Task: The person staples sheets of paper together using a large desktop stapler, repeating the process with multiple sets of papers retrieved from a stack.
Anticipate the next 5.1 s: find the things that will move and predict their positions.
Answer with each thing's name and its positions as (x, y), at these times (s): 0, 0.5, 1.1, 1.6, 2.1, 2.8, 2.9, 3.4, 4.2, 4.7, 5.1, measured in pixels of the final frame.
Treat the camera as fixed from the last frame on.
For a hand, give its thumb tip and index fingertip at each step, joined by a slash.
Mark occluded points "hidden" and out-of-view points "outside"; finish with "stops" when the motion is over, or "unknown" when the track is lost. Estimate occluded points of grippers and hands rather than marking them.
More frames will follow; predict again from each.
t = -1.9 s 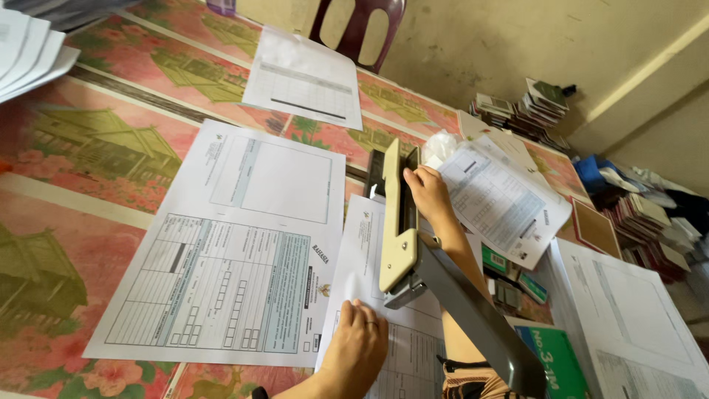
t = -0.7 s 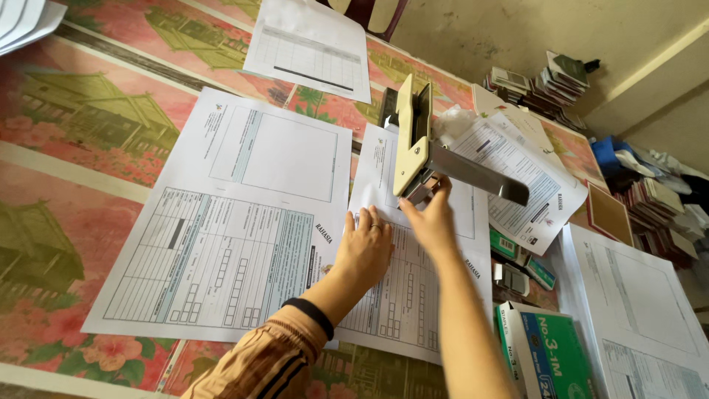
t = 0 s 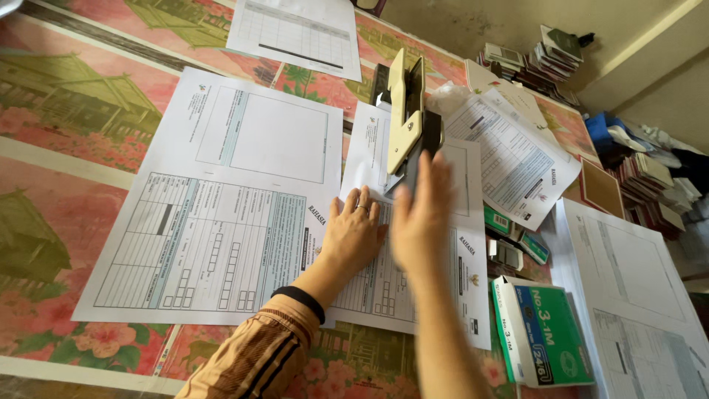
large desktop stapler: (408, 144) (408, 151) (410, 150) (409, 150) (409, 150) (408, 149) (409, 153) (418, 169) stops
set of printed forms: (412, 216) (401, 219) (381, 228) (349, 215) (356, 211) (352, 210) (352, 212) (256, 196) (220, 181) stops
set of printed forms: hidden hidden hidden hidden hidden hidden hidden hidden (684, 284) (644, 323) (634, 321)
left hand: (386, 233)/(376, 211) (385, 244)/(375, 219) (325, 228)/(313, 214) (288, 220)/(276, 208) (290, 220)/(282, 210) (286, 219)/(280, 214) (286, 216)/(284, 215) (174, 207)/(179, 203) (216, 286)/(229, 260) (213, 281)/(224, 268) (211, 280)/(223, 269)
right hand: (405, 193)/(427, 162) (416, 210)/(425, 169) (531, 154)/(514, 141) (432, 262)/(446, 244) (439, 263)/(449, 246) (397, 195)/(419, 156) (378, 214)/(406, 182) (554, 206)/(547, 188) (640, 365)/(634, 335) (623, 355)/(620, 368) (607, 357)/(611, 363)

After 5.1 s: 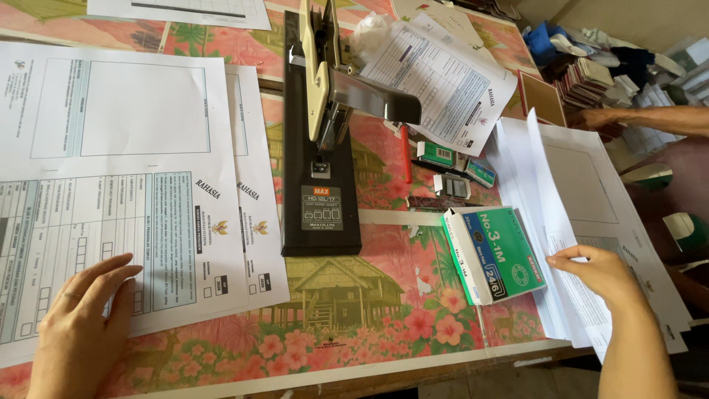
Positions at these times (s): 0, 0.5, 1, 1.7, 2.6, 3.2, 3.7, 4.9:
set of printed forms: (571, 227) (595, 229) (583, 233) (578, 239) (583, 239) (447, 313) (434, 256) (429, 228)
left hand: (125, 292)/(137, 276) (127, 294)/(138, 279) (128, 291)/(139, 278) (132, 293)/(143, 279) (132, 294)/(142, 279) (384, 268)/(384, 267) (354, 261)/(355, 226) (253, 258)/(223, 229)
right hand: (550, 266)/(555, 270) (547, 257)/(574, 252) (560, 267)/(563, 271) (545, 276)/(551, 277) (560, 273)/(565, 276) (366, 355)/(368, 344) (527, 270)/(530, 259) (550, 268)/(581, 211)

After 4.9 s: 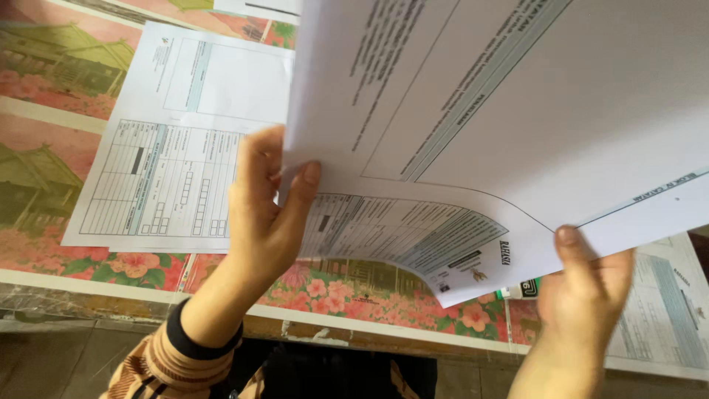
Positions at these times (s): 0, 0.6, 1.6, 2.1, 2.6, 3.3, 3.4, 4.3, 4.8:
large desktop stapler: (380, 86) (380, 86) (380, 86) (380, 86) (380, 86) (371, 75) (377, 83) (372, 81) (374, 71)
set of printed forms: (454, 177) (439, 176) (385, 166) (401, 163) (396, 163) (391, 163) (396, 167) (338, 154) (338, 151)
left hand: (310, 175)/(292, 150) (294, 224)/(290, 219) (308, 190)/(307, 183) (336, 173)/(324, 145) (335, 172)/(339, 157) (340, 175)/(319, 148) (345, 175)/(333, 159) (281, 165)/(268, 150) (282, 160)/(268, 151)
right hand: (568, 236)/(612, 189) (479, 268)/(492, 249) (454, 216)/(455, 206) (468, 205)/(488, 186) (472, 196)/(489, 178) (348, 128)/(375, 87) (344, 146)/(369, 111) (357, 84)/(383, 72) (382, 97)/(394, 70)

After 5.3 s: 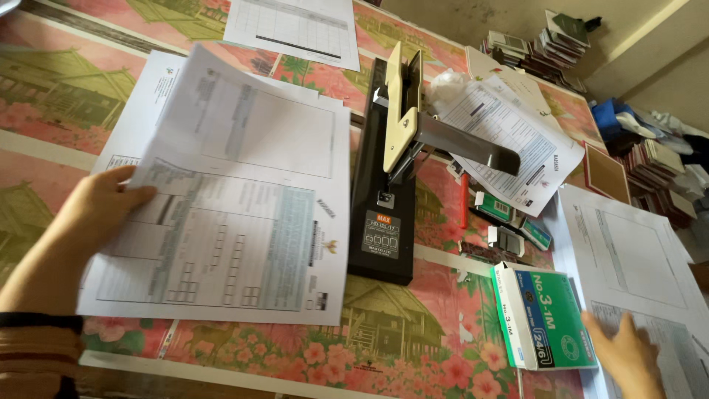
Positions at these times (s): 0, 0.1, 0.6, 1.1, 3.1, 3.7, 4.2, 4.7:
set of printed forms: hidden hidden (629, 311) (654, 293) (639, 311) (635, 313) (663, 297) (490, 329)
left hand: (155, 197)/(160, 185) (143, 196)/(119, 168) (212, 257)/(211, 230) (210, 258)/(212, 234) unknown
right hand: (584, 316)/(624, 312) (584, 344)/(617, 338) (622, 348)/(625, 355) (599, 352)/(608, 356) (603, 345)/(610, 354) (610, 351)/(616, 356) (632, 356)/(642, 359) (390, 371)/(394, 355)

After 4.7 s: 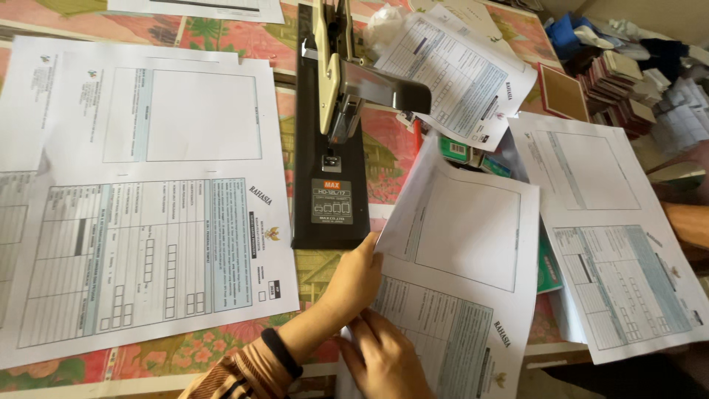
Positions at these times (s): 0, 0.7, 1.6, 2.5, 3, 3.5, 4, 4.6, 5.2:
large desktop stapler: (333, 111) (333, 111) (333, 111) (333, 111) (333, 111) (333, 111) (307, 83) (309, 90) (315, 73)
set of printed forms: (449, 277) (468, 272) (397, 177) (293, 224) (359, 176) (347, 175) (344, 174) (329, 180) (285, 170)
left hand: (381, 265)/(386, 254) (265, 237)/(276, 173) (255, 249)/(240, 230) (196, 244)/(204, 233) (283, 183)/(286, 189) (292, 181)/(283, 177) (290, 180)/(281, 177) (272, 175)/(266, 173) (226, 178)/(220, 176)
right hand: (354, 340)/(356, 323) (521, 376)/(531, 335) (466, 267)/(482, 244) (394, 234)/(390, 232) (440, 201)/(441, 193) (443, 126)/(455, 110) (312, 111)/(315, 79) (305, 95)/(306, 78) (295, 173)/(293, 146)

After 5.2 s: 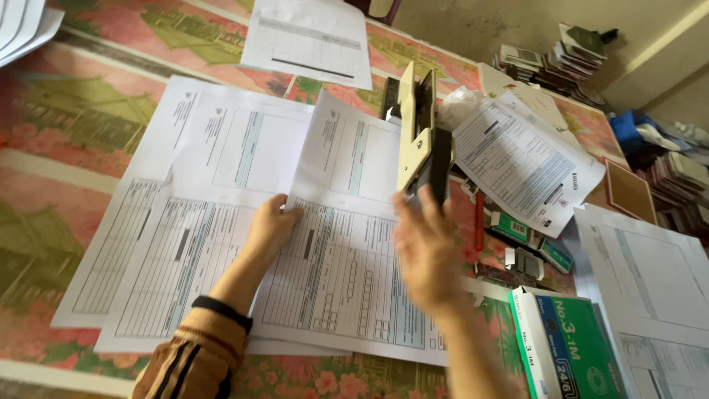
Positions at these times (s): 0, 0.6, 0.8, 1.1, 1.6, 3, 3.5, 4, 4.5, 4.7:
large desktop stapler: (418, 153) (420, 176) stops
set of printed forms: (360, 224) (278, 214) (234, 202) (254, 219) stops
set of printed forms: hidden hidden hidden (659, 331) (649, 319) (499, 260) (450, 243) (306, 295) (423, 239) (422, 235)
left hand: (303, 219)/(297, 216) (208, 214)/(209, 216) (162, 203)/(163, 203) (175, 231)/(170, 207) (241, 333)/(249, 309) (362, 283)/(368, 249) (288, 292)/(283, 285) (205, 322)/(219, 321) (353, 238)/(350, 235) (360, 235)/(347, 212)
right hand: (386, 234)/(387, 210) (550, 223)/(537, 204) (597, 333)/(641, 328) (624, 389)/(636, 397) outside/(649, 362) (628, 371)/(636, 342) (540, 365)/(540, 344) (399, 328)/(388, 320) (495, 277)/(488, 283) (494, 275)/(490, 279)

